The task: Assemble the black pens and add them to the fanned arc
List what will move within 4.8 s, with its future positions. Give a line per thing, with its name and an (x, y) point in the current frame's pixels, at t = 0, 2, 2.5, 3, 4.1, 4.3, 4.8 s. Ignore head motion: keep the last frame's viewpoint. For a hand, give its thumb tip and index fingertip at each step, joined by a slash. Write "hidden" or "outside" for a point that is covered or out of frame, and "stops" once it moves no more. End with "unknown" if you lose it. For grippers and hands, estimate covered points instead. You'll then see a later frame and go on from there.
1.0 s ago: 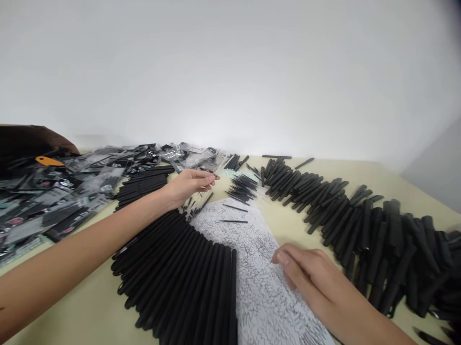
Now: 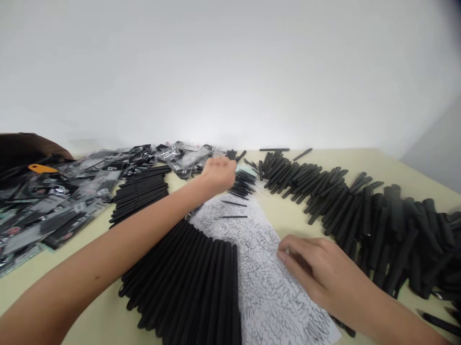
thin black pen refill: hidden hidden hidden hidden (319, 204) (295, 200) (274, 200)
right hand: (281, 254)/(284, 266) (283, 254)/(288, 261) (285, 256)/(289, 261) (285, 252)/(288, 258) (310, 212)/(306, 225) (299, 221)/(287, 228) (284, 219)/(281, 222)

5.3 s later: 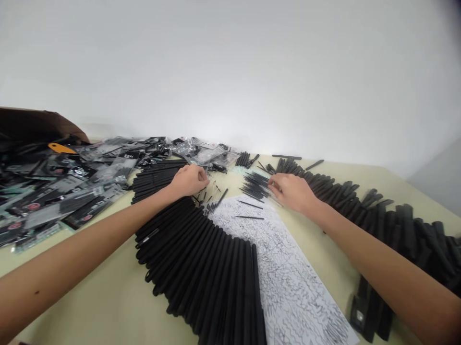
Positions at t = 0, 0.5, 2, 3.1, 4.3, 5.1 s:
left hand: (207, 182)/(205, 183) (228, 198)/(224, 202) (213, 203)/(212, 205) (213, 206)/(213, 206) stops
right hand: (273, 185)/(271, 188) (256, 216)/(260, 205) (274, 191)/(273, 193) (267, 193)/(266, 191) (263, 191)/(271, 186) (259, 194)/(271, 195)

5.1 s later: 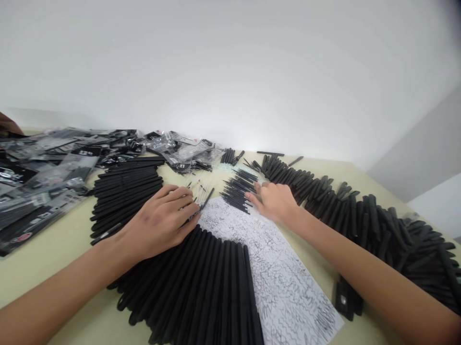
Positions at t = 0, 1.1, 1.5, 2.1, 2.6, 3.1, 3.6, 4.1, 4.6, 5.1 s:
left hand: (200, 213)/(198, 213) (200, 215)/(197, 218) (210, 228)/(209, 214) (250, 216)/(248, 186) (249, 220)/(252, 190) (246, 222)/(248, 194) (241, 220)/(244, 191) (237, 216)/(241, 188) (227, 204)/(236, 188) (229, 205)/(240, 194)
right hand: (248, 192)/(258, 193) (254, 198)/(267, 197) (287, 225)/(286, 208) (245, 228)/(268, 204) (238, 220)/(261, 200) (241, 230)/(264, 202) (246, 238)/(268, 214) (247, 225)/(268, 206) (244, 225)/(265, 204) (247, 221)/(259, 200)

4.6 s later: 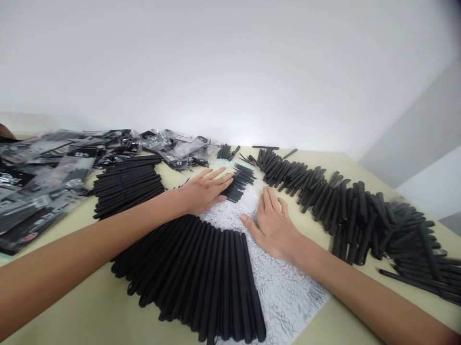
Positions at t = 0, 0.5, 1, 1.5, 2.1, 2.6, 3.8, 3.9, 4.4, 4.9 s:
left hand: (225, 197)/(233, 182) (226, 198)/(236, 187) (222, 197)/(234, 184) (215, 197)/(214, 177) (240, 206)/(235, 180) (242, 209)/(243, 184) (246, 203)/(246, 183) (246, 202)/(245, 182) (245, 202)/(244, 184) (248, 200)/(247, 181)
right hand: (241, 215)/(260, 196) (244, 211)/(255, 191) (250, 207)/(255, 190) (246, 207)/(256, 187) (241, 211)/(263, 191) (242, 214)/(264, 192) (243, 209)/(264, 190) (243, 209)/(266, 188) (246, 205)/(260, 186) (248, 203)/(259, 186)

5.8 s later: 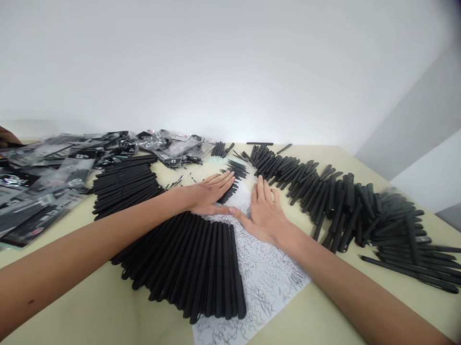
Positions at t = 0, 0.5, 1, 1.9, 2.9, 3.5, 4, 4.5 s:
left hand: (235, 212)/(235, 178) (233, 212)/(234, 180) (232, 210)/(239, 182) (229, 202)/(235, 179) (232, 198)/(238, 181) (232, 201)/(237, 181) (233, 201)/(239, 182) (179, 226)/(194, 193)
right hand: (230, 207)/(255, 184) (228, 208)/(254, 185) (226, 207)/(251, 183) (225, 207)/(253, 184) (229, 211)/(258, 184) (224, 212)/(253, 189) (225, 206)/(250, 189) (303, 229)/(299, 233)

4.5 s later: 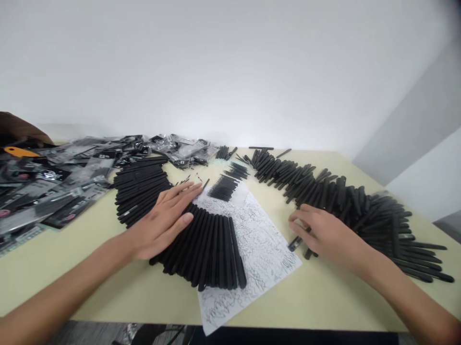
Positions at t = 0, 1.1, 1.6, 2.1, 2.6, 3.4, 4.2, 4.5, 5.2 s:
black pen: (297, 241) (241, 213) (257, 207) (253, 211) (247, 219) (250, 221) (252, 223) (245, 216) (247, 216)
left hand: (190, 214)/(203, 188) (242, 217)/(238, 214) (232, 206)/(236, 199) (240, 217)/(244, 210) (244, 224)/(243, 219) (240, 219)/(229, 230) (238, 219)/(226, 233) (233, 209)/(223, 224) (230, 205)/(226, 219)
right hand: (295, 222)/(293, 227) (251, 213)/(246, 214) (258, 210)/(252, 210) (256, 214)/(249, 215) (251, 222)/(245, 222) (248, 223)/(248, 222) (247, 225)/(250, 224) (250, 220)/(243, 218) (251, 219)/(245, 219)

